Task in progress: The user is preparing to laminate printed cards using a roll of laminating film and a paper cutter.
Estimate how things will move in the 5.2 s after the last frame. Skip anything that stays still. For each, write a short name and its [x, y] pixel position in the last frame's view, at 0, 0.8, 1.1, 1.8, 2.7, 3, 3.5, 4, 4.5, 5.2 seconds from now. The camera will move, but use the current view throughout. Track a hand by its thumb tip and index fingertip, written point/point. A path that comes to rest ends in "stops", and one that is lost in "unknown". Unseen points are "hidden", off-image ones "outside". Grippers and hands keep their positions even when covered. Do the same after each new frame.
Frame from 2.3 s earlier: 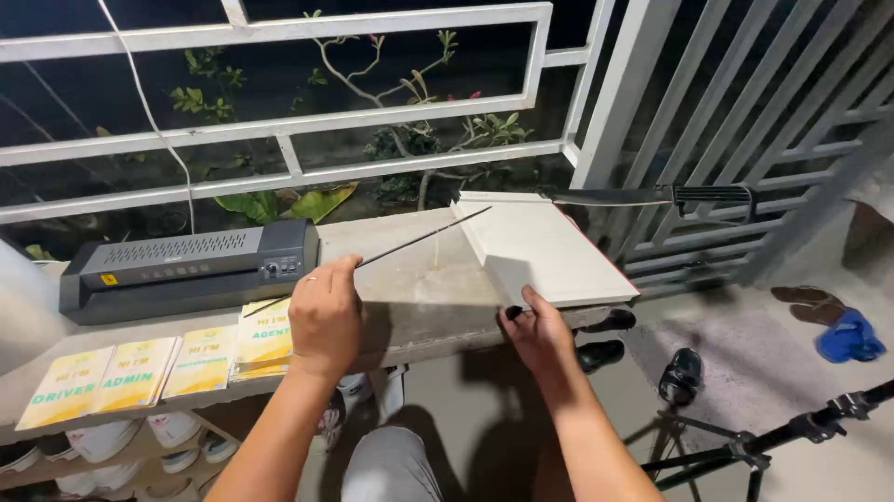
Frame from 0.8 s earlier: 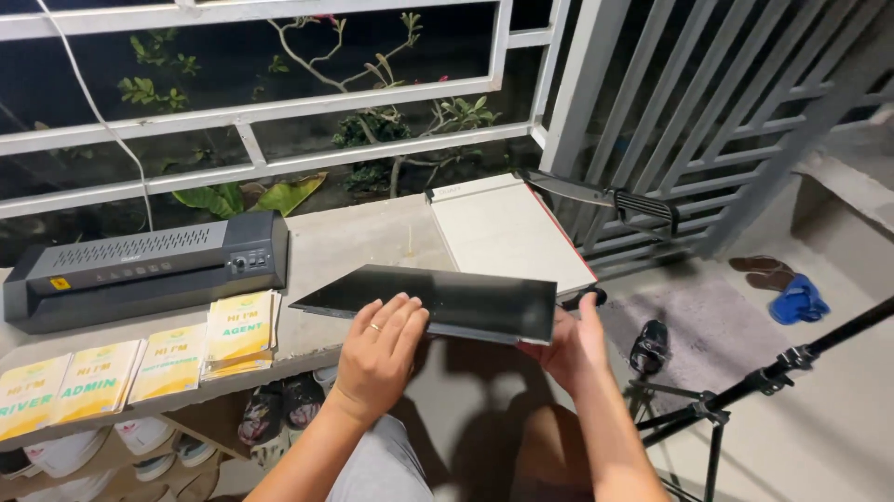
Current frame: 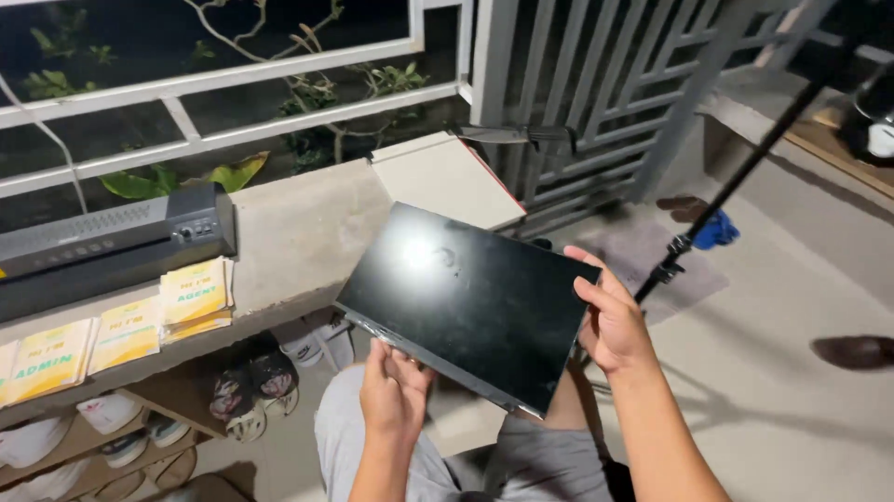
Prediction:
black flat screen panel: [468, 307] outside outside hidden hidden hidden hidden hidden hidden hidden
left hand: [375, 338]/[398, 319] outside outside unknown
right hand: [575, 281]/[569, 250] outside unknown

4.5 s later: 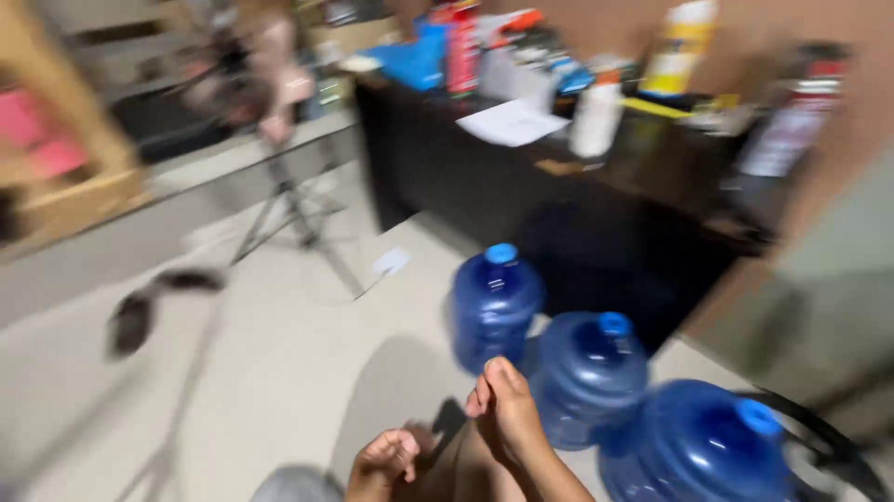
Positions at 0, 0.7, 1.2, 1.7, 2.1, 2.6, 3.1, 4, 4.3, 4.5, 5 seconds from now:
left hand: [413, 443]/[414, 448] outside unknown
right hand: [490, 361]/[488, 388] outside unknown

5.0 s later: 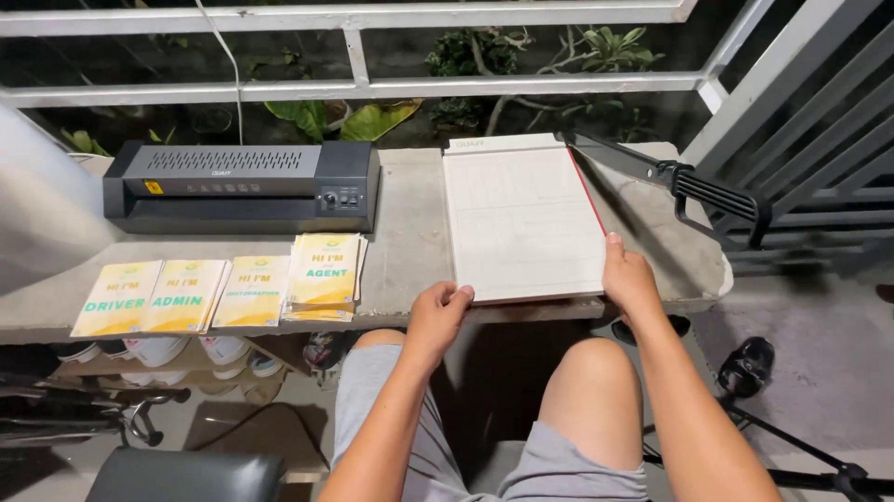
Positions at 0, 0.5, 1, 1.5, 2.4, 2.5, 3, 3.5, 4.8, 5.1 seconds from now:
left hand: [467, 290]/[465, 293] [463, 289]/[455, 293] [472, 290]/[449, 291] [494, 275]/[482, 241] [463, 249]/[471, 229] [463, 250]/[471, 230] [453, 258]/[452, 227] [448, 264]/[455, 230] [560, 349]/[518, 275] [496, 266]/[492, 218]
right hand: [610, 234]/[600, 266] [593, 240]/[604, 243] [593, 262]/[594, 254] [512, 294]/[522, 262] [485, 276]/[484, 243] [482, 277]/[477, 236] [532, 223]/[535, 200] [504, 283]/[503, 253] [600, 297]/[554, 241] [536, 286]/[523, 229]

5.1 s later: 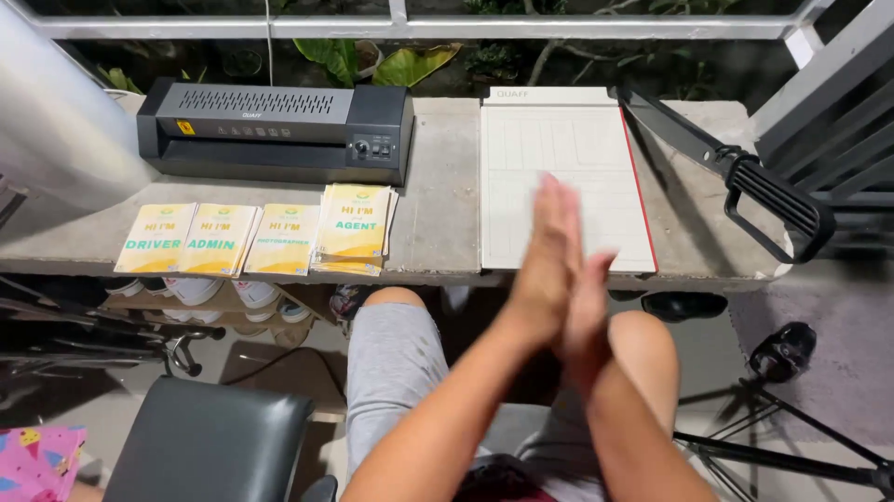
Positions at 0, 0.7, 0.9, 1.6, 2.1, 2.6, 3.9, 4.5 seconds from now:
left hand: [546, 234]/[543, 181] [597, 284]/[589, 240] [541, 264]/[544, 241] [525, 246]/[507, 213] [527, 247]/[507, 214] [528, 247]/[509, 213] [615, 163]/[625, 144] [519, 139]/[511, 116]
right hand: [585, 257]/[573, 195] [582, 221]/[554, 183] [554, 224]/[547, 200] [627, 191]/[655, 188] [585, 168]/[587, 152] [562, 277]/[565, 238] [598, 270]/[609, 235] [593, 267]/[609, 234]

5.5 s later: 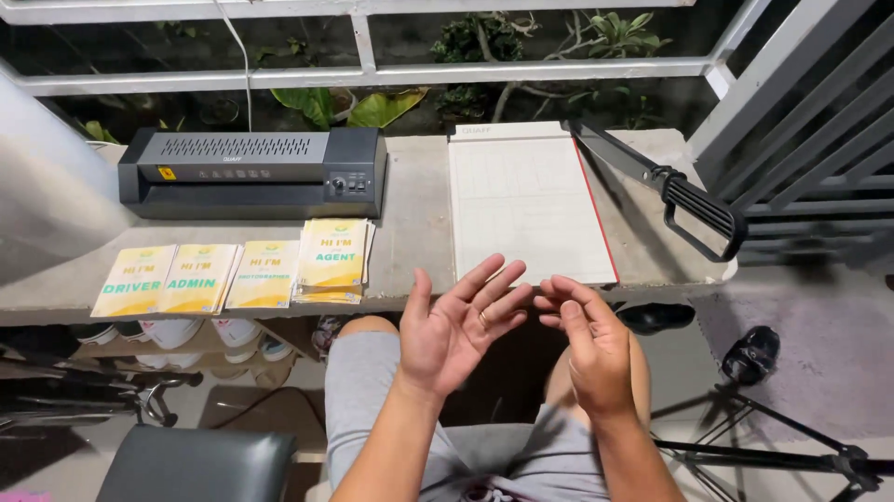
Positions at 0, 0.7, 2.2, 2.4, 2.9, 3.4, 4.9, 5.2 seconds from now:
roll of laminating film: [50, 174] [50, 174] [50, 174] [50, 174] [50, 174] [50, 174] outside outside
left hand: [421, 268]/[503, 259] [559, 399]/[567, 331] [610, 458]/[612, 359] [550, 360]/[568, 322] [494, 430]/[485, 350] [340, 370]/[331, 342] [31, 174]/outside [33, 164]/outside
right hand: [567, 303]/[553, 283] [596, 319]/[574, 342] [667, 334]/[585, 275] [596, 368]/[579, 300] [524, 326]/[467, 291] [371, 364]/[367, 381] outside outside

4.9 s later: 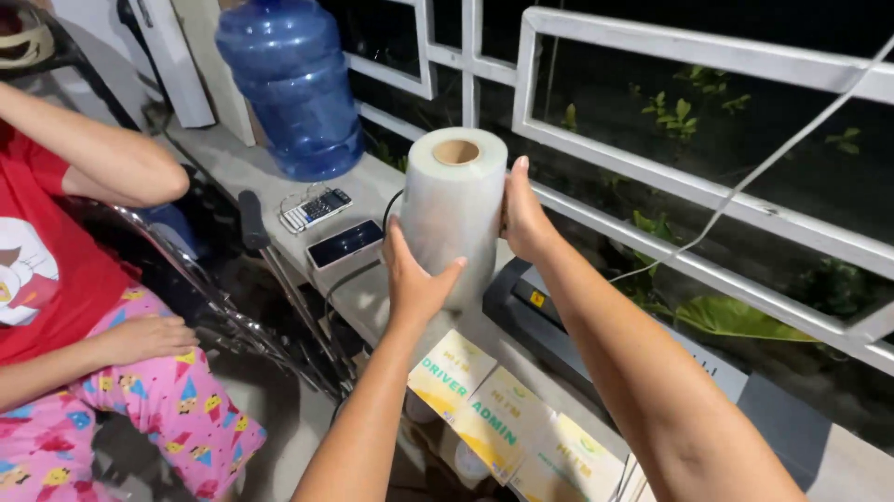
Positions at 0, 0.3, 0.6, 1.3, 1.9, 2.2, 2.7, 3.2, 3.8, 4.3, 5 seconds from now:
roll of laminating film: [454, 212] [459, 213] [463, 204] [550, 252] outside outside outside outside outside outside outside
left hand: [462, 266]/[393, 215] [472, 264]/[398, 199] [496, 256]/[409, 195] [588, 332]/[492, 231] outside outside outside outside outside outside outside
right hand: [526, 147]/[481, 167] [515, 131]/[473, 156] [518, 134]/[480, 150] [637, 211]/[557, 200] outside outside outside outside outside outside outside

